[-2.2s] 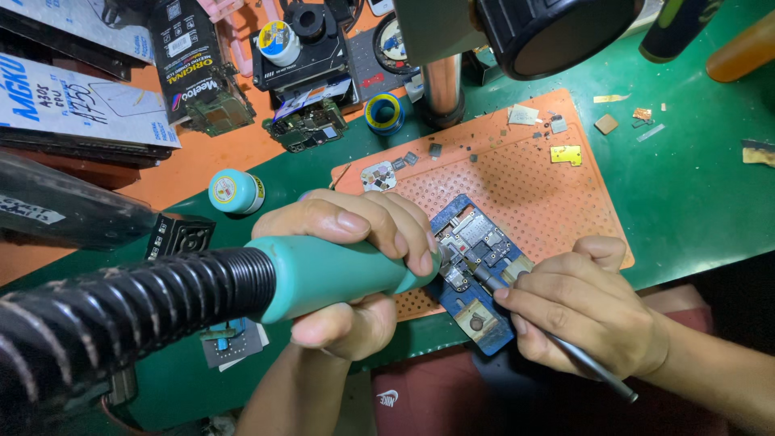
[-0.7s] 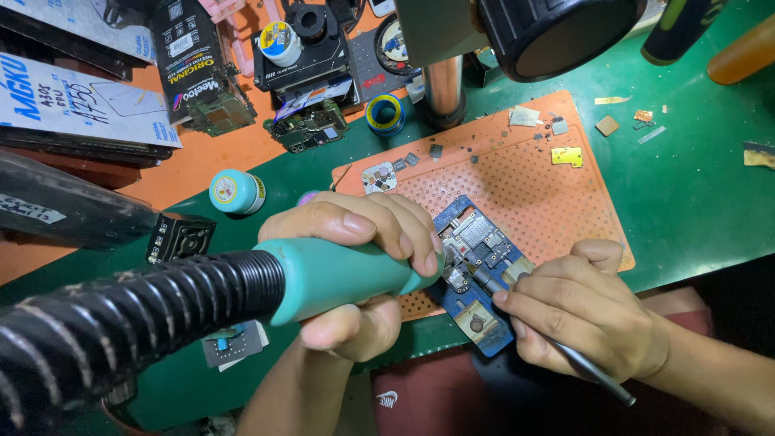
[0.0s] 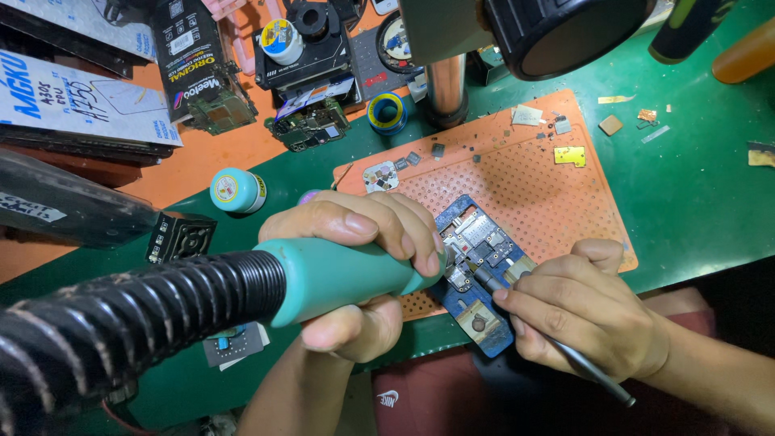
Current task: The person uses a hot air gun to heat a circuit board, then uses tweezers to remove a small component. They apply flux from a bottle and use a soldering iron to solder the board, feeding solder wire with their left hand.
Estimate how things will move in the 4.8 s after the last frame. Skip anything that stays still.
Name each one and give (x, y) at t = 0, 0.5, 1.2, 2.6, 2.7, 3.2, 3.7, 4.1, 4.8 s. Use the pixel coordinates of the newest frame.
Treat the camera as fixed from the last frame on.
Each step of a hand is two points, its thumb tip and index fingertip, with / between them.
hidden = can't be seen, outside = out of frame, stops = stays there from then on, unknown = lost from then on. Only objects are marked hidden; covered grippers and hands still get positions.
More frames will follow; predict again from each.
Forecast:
teal hot air gun with black hose: (345, 275) (359, 273) (347, 274) (351, 276) (324, 271) (350, 279) (353, 280) (363, 282) (375, 289)
left hand: (322, 340)/(365, 230) (332, 335)/(371, 230) (322, 340)/(365, 230) (324, 346)/(364, 231) (289, 341)/(342, 229) (324, 348)/(356, 236) (329, 348)/(369, 239) (348, 348)/(382, 243) (360, 349)/(405, 253)

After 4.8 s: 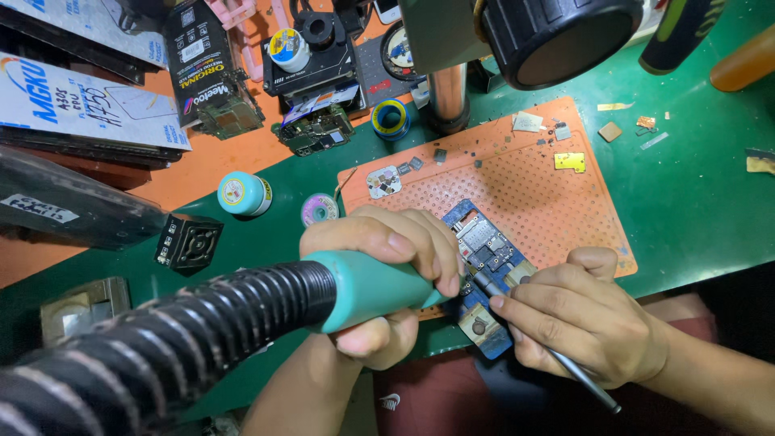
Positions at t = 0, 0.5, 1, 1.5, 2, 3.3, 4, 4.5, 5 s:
teal hot air gun with black hose: (375, 287) (365, 278) (361, 272) (363, 276) (357, 278) (342, 280) (350, 275) (354, 280) (357, 296)
left hand: (360, 343)/(405, 253) (344, 335)/(384, 241) (345, 325)/(374, 232) (345, 335)/(379, 239) (338, 341)/(373, 238) (320, 342)/(365, 239) (338, 334)/(376, 237) (339, 342)/(381, 240) (351, 359)/(382, 255)

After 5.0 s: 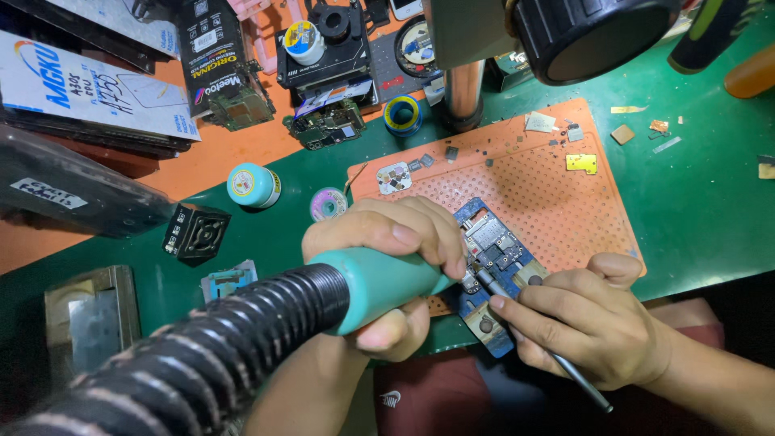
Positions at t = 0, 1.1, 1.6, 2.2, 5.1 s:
teal hot air gun with black hose: (385, 283) (367, 270) (371, 271) (316, 261) hidden
metal precision knife: (539, 338) (540, 340) (538, 339) (536, 336) outside
left hand: (382, 345)/(409, 245) (350, 325)/(395, 233) (351, 332)/(396, 233) (273, 321)/(338, 226) (211, 389)/outside
right hand: (521, 340)/(501, 306) (523, 334)/(501, 305) (520, 335)/(499, 305) (516, 330)/(500, 305) (724, 375)/(694, 229)

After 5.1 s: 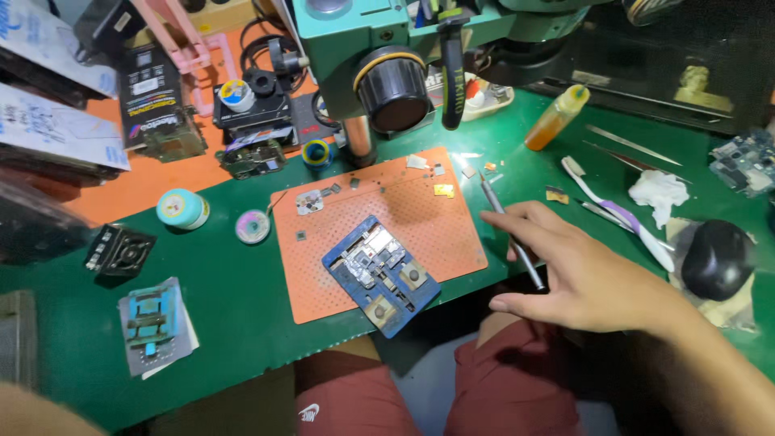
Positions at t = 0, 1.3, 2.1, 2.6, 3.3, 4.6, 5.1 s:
metal precision knife: (511, 233) (550, 210) stops
metal tweezers: (620, 159) (540, 241) (428, 296) (429, 297) (440, 300) (459, 230) (463, 234)
small dark square chip: hidden hidden (307, 249) (307, 249) (307, 249) (370, 239) (375, 236)
left hand: (179, 283)/(93, 318) (276, 159)/(268, 139) (274, 162)/(273, 142) stops
right hand: (495, 300)/(479, 220) (547, 263)/(563, 230) (445, 289)/(428, 289) (441, 288)/(426, 293) (452, 289)/(436, 294) (456, 235)/(454, 226) (451, 236)/(454, 228)

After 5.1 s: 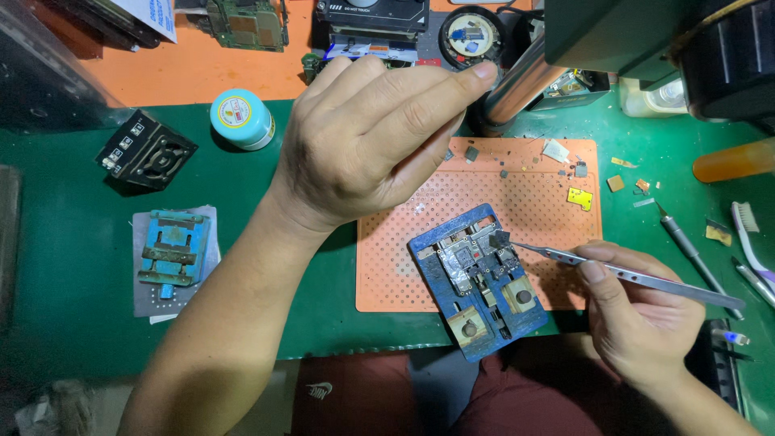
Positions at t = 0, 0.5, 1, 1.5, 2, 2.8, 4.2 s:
metal tweezers: (627, 275) (625, 277) (641, 288) (649, 287) (645, 300) (638, 307) (774, 350)
dark blue holder with circuit board: (477, 281) (477, 281) (477, 281) (477, 281) (477, 281) (477, 281) (485, 295)
left hand: (449, 109)/(479, 75) (451, 110)/(479, 76) (455, 122)/(486, 80) (464, 113)/(476, 61) (425, 99)/(417, 38) (410, 109)/(441, 53) (488, 386)/(449, 254)
right hand: (587, 263)/(590, 254) (585, 267)/(589, 255) (607, 277)/(607, 266) (616, 280)/(615, 264) (611, 294)/(605, 281) (601, 299)/(599, 285) outside/(718, 319)

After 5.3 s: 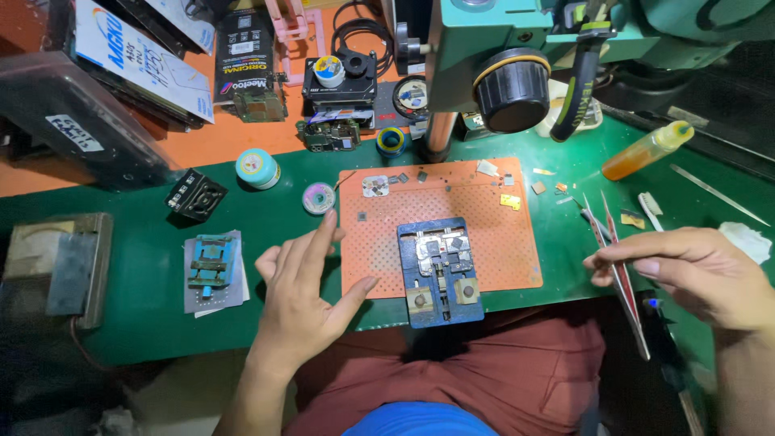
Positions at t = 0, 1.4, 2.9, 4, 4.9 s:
metal tweezers: (620, 276) (532, 259) (502, 294) (501, 256) (511, 261)
small turquoise chip vise: (212, 263) (216, 260) (411, 259) (433, 258) (438, 258)
small dark square chip: (458, 243) (458, 243) (420, 257) (442, 258) (449, 259)
left hand: (374, 283)/(331, 218) (237, 275)/(153, 246) (418, 280)/(369, 238) (421, 295)/(394, 228) (398, 253)/(398, 258)
right hand: (634, 272)/(601, 256) (503, 261)/(499, 244) (459, 288)/(459, 268) (458, 278)/(479, 251) (463, 287)/(492, 258)

